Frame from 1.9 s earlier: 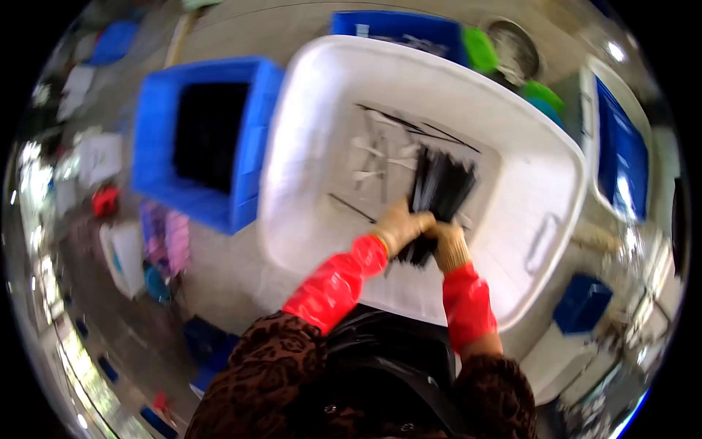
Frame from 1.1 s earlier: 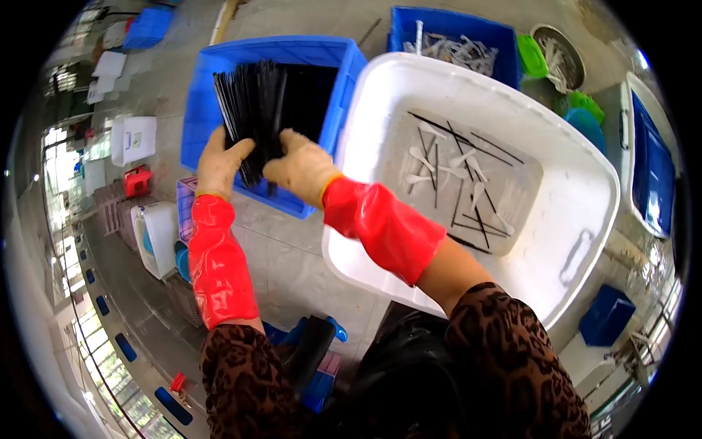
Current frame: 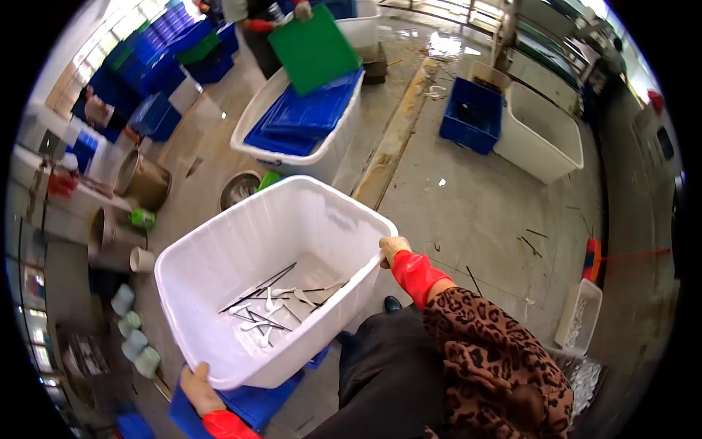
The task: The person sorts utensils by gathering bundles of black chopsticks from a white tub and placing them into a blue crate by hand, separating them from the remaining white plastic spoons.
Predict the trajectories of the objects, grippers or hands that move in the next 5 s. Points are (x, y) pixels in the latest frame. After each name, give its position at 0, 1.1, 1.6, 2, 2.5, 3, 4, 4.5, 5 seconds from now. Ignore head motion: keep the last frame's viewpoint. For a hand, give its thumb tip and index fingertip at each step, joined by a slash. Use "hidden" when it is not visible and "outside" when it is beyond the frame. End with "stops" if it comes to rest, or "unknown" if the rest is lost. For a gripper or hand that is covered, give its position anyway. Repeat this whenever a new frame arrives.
large white plastic tub: (274, 283) (267, 299) (275, 305) (271, 315) (271, 326) (291, 317) stops
thin bundle of black chopsticks: hidden (318, 263) (318, 263) (318, 263) (318, 263) (318, 263) (308, 281) (306, 283) (312, 285)
left hand: (208, 377)/(204, 371) outside (274, 436)/(270, 433) (254, 429)/(257, 428) (234, 415)/(235, 418) (266, 337)/(272, 337) (288, 301)/(292, 304) stops
right hand: (382, 246)/(386, 253) (405, 280)/(403, 279) (361, 289)/(363, 288) (337, 328)/(343, 326) (316, 342)/(325, 342) (303, 285)/(309, 281) (293, 288)/(291, 280) (290, 288)/(289, 281) (294, 284)/(295, 279)

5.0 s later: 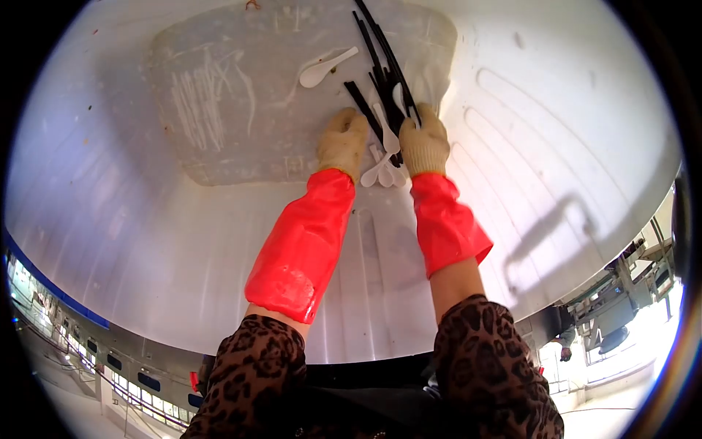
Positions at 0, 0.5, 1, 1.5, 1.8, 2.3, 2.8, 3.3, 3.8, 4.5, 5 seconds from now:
thin bundle of black chopsticks: (393, 104) (393, 106) (361, 112) (330, 125) (324, 134) (342, 132) (229, 164) (283, 283) (329, 396) outside outside
left hand: (361, 124)/(352, 119) (366, 116)/(353, 108) (378, 118)/(365, 113) (351, 121)/(351, 127) (343, 131)/(344, 143) (358, 125)/(350, 141) (225, 158)/(241, 159) (242, 408)/(277, 397) outside outside outside
right hand: (417, 124)/(423, 112) (414, 138)/(419, 122) (385, 123)/(386, 105) (365, 155)/(360, 134) (406, 145)/(409, 127) (359, 147)/(359, 132) (362, 160)/(365, 156) (186, 319)/(175, 184) outside outside outside

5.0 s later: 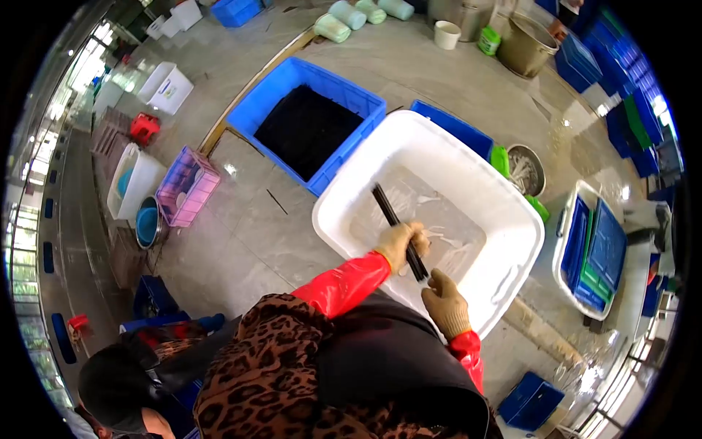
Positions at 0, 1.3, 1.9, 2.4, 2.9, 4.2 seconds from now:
large white plastic tub: (428, 223) (428, 223) (428, 223) (428, 223) (437, 232) (487, 287)
short black chopstick piece: hidden (428, 246) (426, 218) (402, 108) (402, 108) hidden
left hand: (419, 229)/(418, 239) (387, 168)/(370, 149) (388, 161)/(375, 142) (390, 155)/(373, 135) (381, 155)/(371, 128) (488, 350)/(500, 332)
right hand: (430, 296)/(440, 278) (434, 238)/(436, 244) (438, 201)/(438, 203) (484, 164)/(492, 163) (443, 313)/(438, 318) (479, 397)/(470, 395)

